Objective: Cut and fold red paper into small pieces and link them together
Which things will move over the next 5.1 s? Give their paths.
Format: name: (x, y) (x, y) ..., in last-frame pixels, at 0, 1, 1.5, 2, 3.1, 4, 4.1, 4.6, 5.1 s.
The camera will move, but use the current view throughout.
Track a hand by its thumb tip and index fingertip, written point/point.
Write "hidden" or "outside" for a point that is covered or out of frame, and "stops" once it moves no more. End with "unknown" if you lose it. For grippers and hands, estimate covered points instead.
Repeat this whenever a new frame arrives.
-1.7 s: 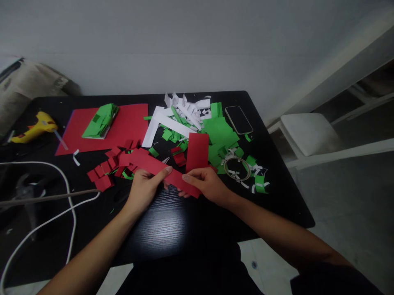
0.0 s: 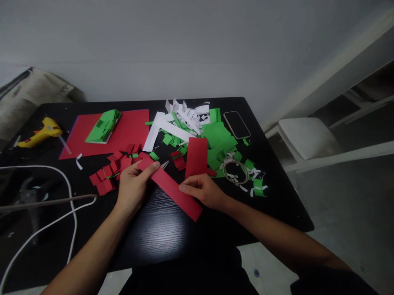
long red paper strip: (169, 185) (160, 176) (134, 165) (163, 179) (174, 193) (156, 180) (156, 180) (151, 177) (175, 193)
left hand: (159, 163)/(157, 165) (160, 162)/(159, 166) (148, 155)/(144, 158) (175, 176)/(172, 184) (166, 167)/(160, 176) (143, 154)/(141, 158) (143, 154)/(141, 157) (135, 151)/(132, 155) (165, 166)/(162, 174)
right hand: (177, 189)/(177, 193) (179, 185)/(179, 191) (180, 183)/(180, 188) (177, 189)/(179, 190) (179, 189)/(179, 190) (181, 191)/(183, 192) (182, 191)/(184, 192) (186, 189)/(189, 190) (177, 192)/(181, 192)

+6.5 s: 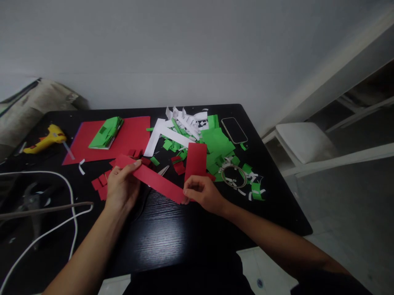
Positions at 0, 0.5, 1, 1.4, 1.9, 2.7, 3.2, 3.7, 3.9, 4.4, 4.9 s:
long red paper strip: (151, 178) (158, 186) (168, 190) (174, 194) (174, 194) (176, 198) (187, 205) stops
left hand: (143, 160)/(134, 162) (152, 166)/(145, 161) (162, 170)/(157, 169) (170, 176)/(162, 177) (161, 168)/(159, 170) (163, 170)/(162, 174) (170, 174)/(168, 178) (179, 186)/(177, 189) (178, 185)/(176, 188) (176, 184)/(173, 187) (174, 184)/(173, 185)
right hand: (183, 192)/(186, 192) (183, 188)/(198, 190) (179, 188)/(190, 192) (175, 200)/(184, 201) (176, 200)/(187, 202) (176, 198)/(185, 199) (178, 191)/(184, 189) (179, 193)/(181, 199) stops

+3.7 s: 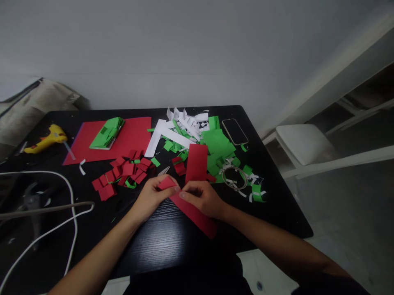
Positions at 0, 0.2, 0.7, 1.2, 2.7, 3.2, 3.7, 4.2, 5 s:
long red paper strip: (187, 206) (188, 205) (188, 205) (189, 204) (190, 203) (190, 206) (188, 207) (187, 214) (170, 190)
left hand: (180, 187)/(178, 190) (179, 187)/(177, 189) (177, 185)/(174, 188) (175, 185)/(173, 186) (168, 174)/(169, 178) (159, 168)/(160, 172) (178, 184)/(174, 189) (181, 189)/(173, 195) (164, 170)/(162, 168)

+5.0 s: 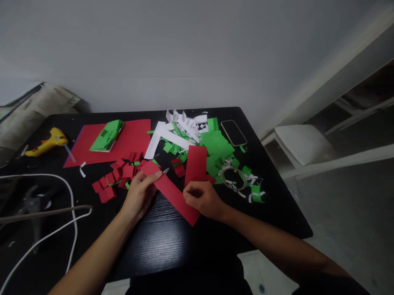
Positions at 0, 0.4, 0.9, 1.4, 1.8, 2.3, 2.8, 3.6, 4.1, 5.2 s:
long red paper strip: (170, 191) (170, 191) (152, 180) (156, 181) (167, 182) (165, 173) (168, 175) (171, 191) (173, 211) (169, 204)
left hand: (164, 171)/(162, 170) (171, 181)/(169, 181) (151, 167)/(149, 171) (154, 167)/(152, 172) (165, 171)/(163, 166) (170, 175)/(168, 167) (171, 176)/(170, 169) (173, 182)/(170, 180) (180, 188)/(177, 181) (180, 184)/(179, 183)
right hand: (184, 196)/(185, 200) (184, 196)/(185, 200) (185, 198)/(187, 201) (185, 188)/(188, 191) (176, 205)/(177, 180) (178, 195)/(179, 181) (182, 187)/(182, 181) (187, 183)/(182, 180) (184, 182)/(189, 187) (179, 193)/(184, 183)

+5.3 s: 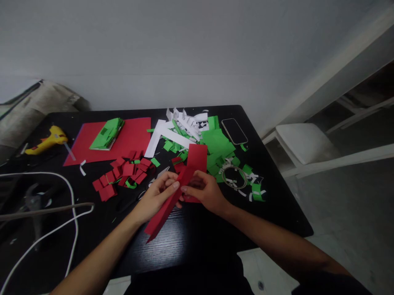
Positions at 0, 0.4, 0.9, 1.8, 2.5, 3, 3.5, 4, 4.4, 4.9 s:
long red paper strip: (169, 202) (169, 203) (167, 203) (164, 206) (164, 206) (166, 205) (166, 204) (168, 202) (167, 200) (176, 189)
left hand: (181, 184)/(180, 182) (183, 186)/(183, 186) (185, 189)/(185, 191) (187, 191)/(181, 198) (188, 191)/(181, 199) (188, 194)/(185, 196) (186, 191)/(182, 200) (185, 195)/(180, 199) (183, 195)/(178, 202) (180, 195)/(178, 201)
right hand: (180, 190)/(185, 183) (182, 185)/(186, 185) (185, 179)/(189, 186) (189, 176)/(187, 183) (186, 178)/(187, 182) (182, 182)/(187, 182) (187, 175)/(189, 178) (189, 173)/(191, 176) (190, 171)/(193, 175) (196, 164)/(199, 166)

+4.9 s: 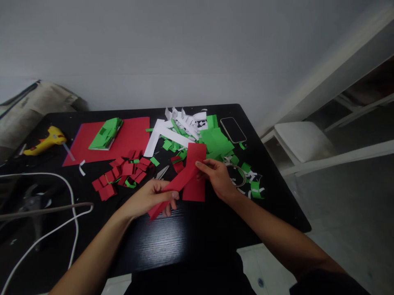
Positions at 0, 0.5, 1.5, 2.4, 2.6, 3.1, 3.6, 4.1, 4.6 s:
long red paper strip: (175, 188) (175, 194) (169, 210) (169, 218) (170, 220) (167, 221) (166, 223) (163, 225) (161, 223)
left hand: (180, 194)/(178, 199) (176, 190)/(181, 193) (185, 192)/(185, 191) (185, 190)/(188, 192) (186, 192)/(188, 194) (186, 191)/(188, 194) (186, 191)/(185, 195) (182, 186)/(179, 195) (180, 185)/(178, 193)
right hand: (195, 162)/(198, 165) (192, 166)/(196, 168) (183, 180)/(187, 182) (181, 186)/(185, 188) stops

